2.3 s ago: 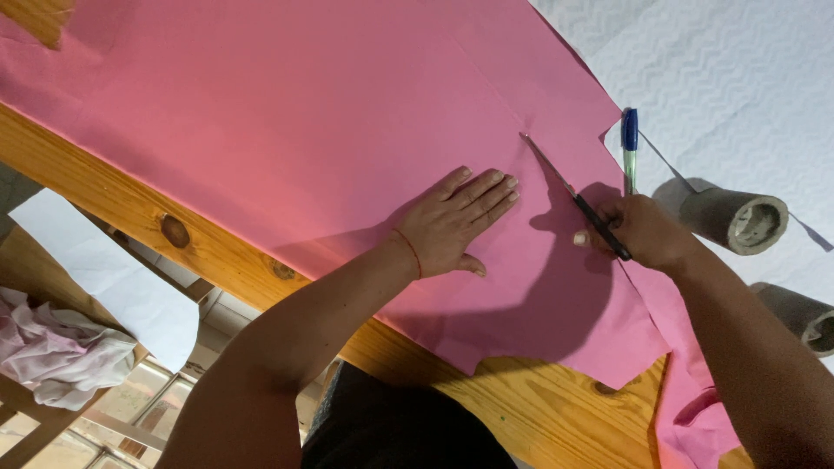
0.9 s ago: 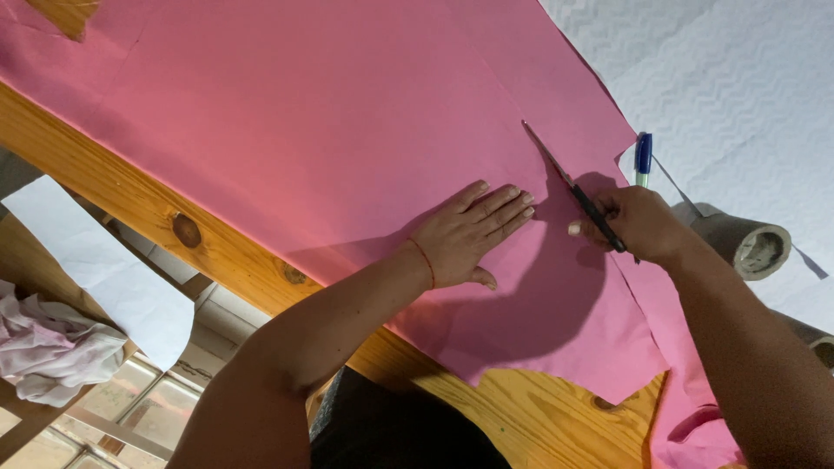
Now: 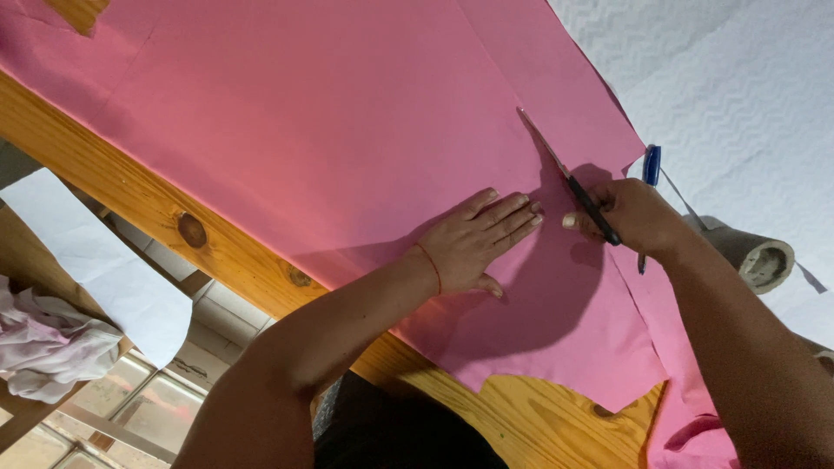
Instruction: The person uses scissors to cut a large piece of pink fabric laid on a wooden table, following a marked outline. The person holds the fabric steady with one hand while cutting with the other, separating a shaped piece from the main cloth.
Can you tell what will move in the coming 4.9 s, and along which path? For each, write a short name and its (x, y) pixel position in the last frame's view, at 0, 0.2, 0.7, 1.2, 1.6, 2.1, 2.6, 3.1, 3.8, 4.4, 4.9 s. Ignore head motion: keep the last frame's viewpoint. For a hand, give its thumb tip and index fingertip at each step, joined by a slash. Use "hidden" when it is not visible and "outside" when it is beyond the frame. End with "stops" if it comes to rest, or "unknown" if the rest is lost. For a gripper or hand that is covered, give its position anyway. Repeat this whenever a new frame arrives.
black-handled scissors: (571, 181) (571, 178) (565, 169) (559, 157) (552, 147) (547, 138) (544, 136) (543, 140) (537, 150) (532, 137) (532, 137)
left hand: (504, 302)/(537, 221) (501, 303)/(538, 222) (507, 309)/(537, 223) (509, 309)/(538, 220) (510, 308)/(535, 219) (507, 308)/(537, 221) (509, 311)/(537, 221) (496, 318)/(539, 237) (390, 188)/(445, 101) stops
right hand: (565, 215)/(589, 225) (570, 212)/(593, 224) (565, 208)/(588, 220) (555, 198)/(582, 209) (548, 186)/(575, 197) (545, 178)/(567, 190) (531, 177)/(570, 189) (537, 181)/(568, 196) (527, 191)/(571, 199) (523, 183)/(576, 177) (524, 178)/(557, 179)

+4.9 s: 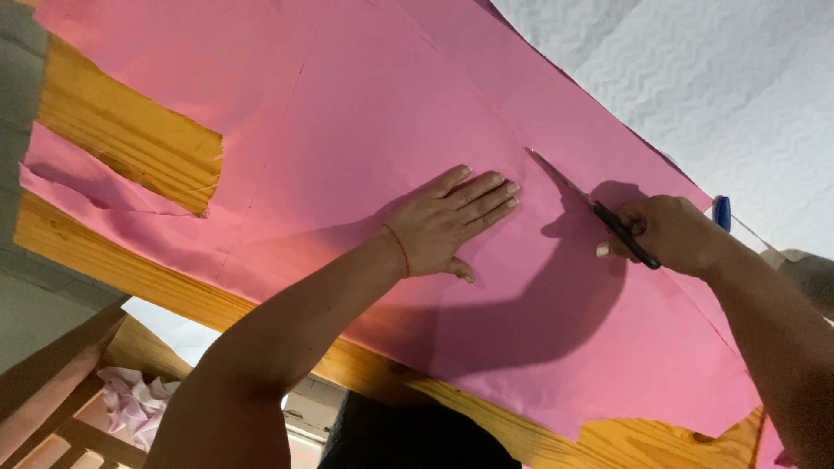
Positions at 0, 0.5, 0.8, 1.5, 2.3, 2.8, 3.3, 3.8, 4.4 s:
black-handled scissors: (597, 207) (589, 199) (582, 192) (573, 183) (557, 167) (545, 156) (536, 150) (526, 139) (515, 127)
right hand: (596, 250)/(630, 244) (589, 243)/(642, 234) (583, 239)/(636, 225) (577, 228)/(615, 224) (560, 213)/(606, 202) (547, 205)/(591, 196) (536, 197)/(586, 185) (532, 185)/(569, 181) (512, 177)/(562, 169)

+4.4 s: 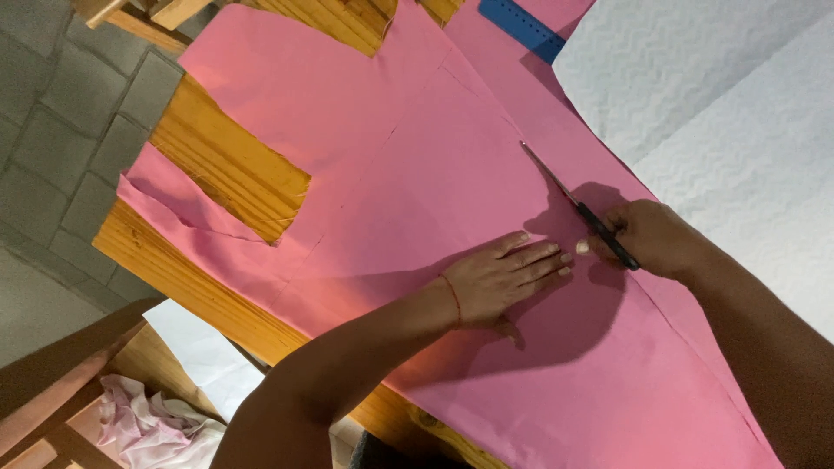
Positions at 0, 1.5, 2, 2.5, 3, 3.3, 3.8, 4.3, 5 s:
black-handled scissors: (580, 206) (557, 173) (557, 172) (557, 169) (551, 162) (544, 157) (541, 153) (531, 146) (521, 136)
left hand: (519, 355)/(568, 269) (521, 345)/(565, 272) (462, 268)/(478, 171) (433, 225)/(432, 129) stops
right hand: (572, 250)/(623, 249) (552, 219)/(601, 211) (556, 219)/(595, 216) (555, 214)/(598, 214) (548, 208)/(593, 200) (542, 205)/(584, 204) (539, 199)/(587, 195) (529, 191)/(576, 186) (517, 181)/(559, 186)

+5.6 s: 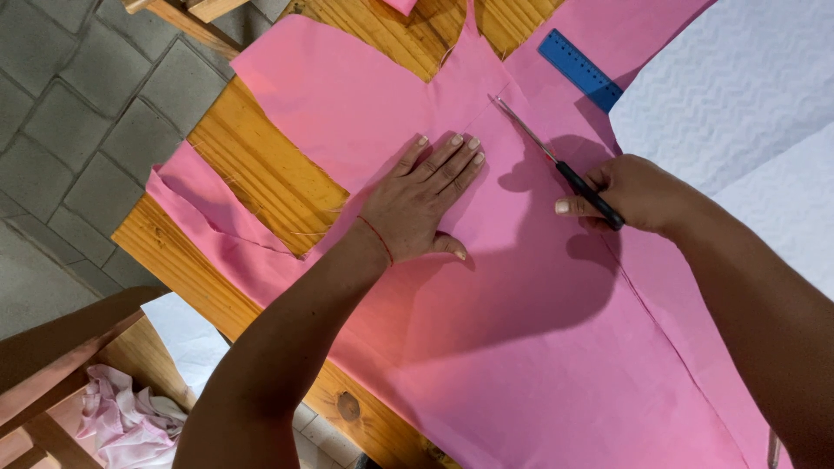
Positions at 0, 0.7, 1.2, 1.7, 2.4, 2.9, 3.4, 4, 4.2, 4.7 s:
black-handled scissors: (560, 164) (552, 153) (545, 147) (543, 145) (624, 441) outside outside (269, 412) (241, 400) (236, 370)
left hand: (472, 265)/(481, 157) (471, 266)/(481, 157) (469, 266)/(484, 160) (469, 266)/(483, 160) (398, 249)/(350, 144) (248, 440)/(203, 381) (267, 355)/(295, 323) (260, 313)/(275, 308) (246, 319)/(261, 313) (242, 337)/(261, 325)
right hand: (553, 211)/(595, 219) (545, 197)/(583, 209) (532, 191)/(578, 203) (538, 187)/(578, 197) outside outside outside (225, 440)/(240, 440) (198, 422)/(212, 429) (193, 379)/(200, 390)

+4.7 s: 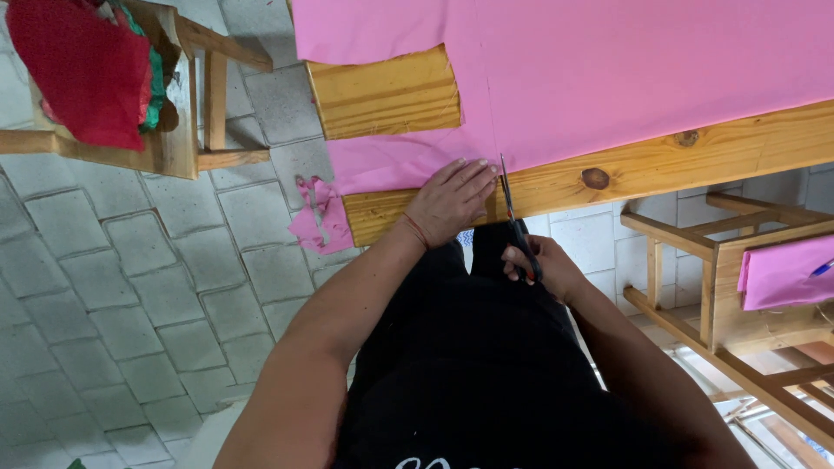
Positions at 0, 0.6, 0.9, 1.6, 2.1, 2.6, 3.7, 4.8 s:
black-handled scissors: (513, 221) (506, 208) (507, 207) (507, 208) (507, 200) (507, 193) (505, 178) (502, 155)
right hand: (499, 247)/(507, 259) (491, 232)/(500, 244) (492, 231)/(501, 242) (493, 232)/(502, 246) (493, 225)/(501, 241) (493, 215)/(501, 233) (491, 200)/(500, 223) (487, 178)/(499, 198)

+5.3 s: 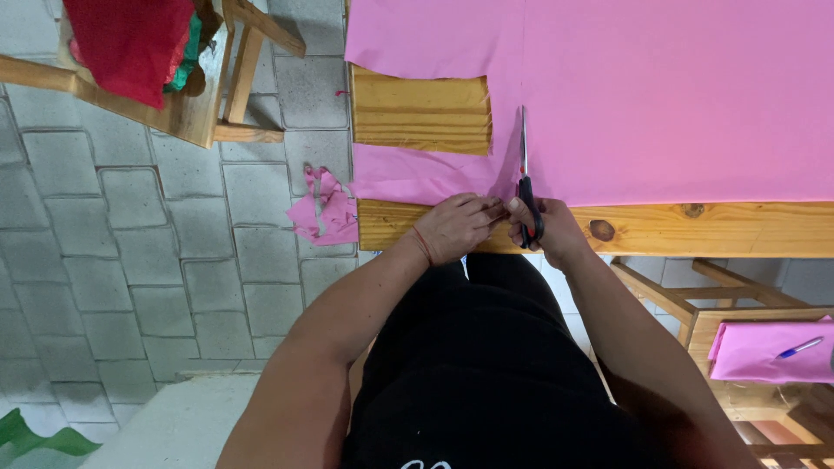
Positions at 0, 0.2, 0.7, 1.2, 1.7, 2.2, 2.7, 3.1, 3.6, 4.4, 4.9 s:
black-handled scissors: (525, 179) (525, 176) (525, 164) (527, 152) (528, 143) (526, 141) (527, 129) (527, 126) (527, 122) (528, 110) (528, 95)
left hand: (497, 234)/(504, 221) (497, 234)/(504, 221) (496, 227)/(503, 220) (496, 225)/(505, 218) (496, 226)/(505, 218) (489, 172)/(487, 163) (505, 148)/(503, 77) stops
right hand: (507, 195)/(513, 222) (507, 194)/(514, 220) (508, 181)/(515, 205) (509, 167)/(515, 197) (507, 158)/(515, 187) (506, 163)/(514, 189) (508, 146)/(513, 174) (508, 143)/(512, 172) (509, 140)/(512, 167) (506, 126)/(512, 156) (506, 110)/(512, 143)

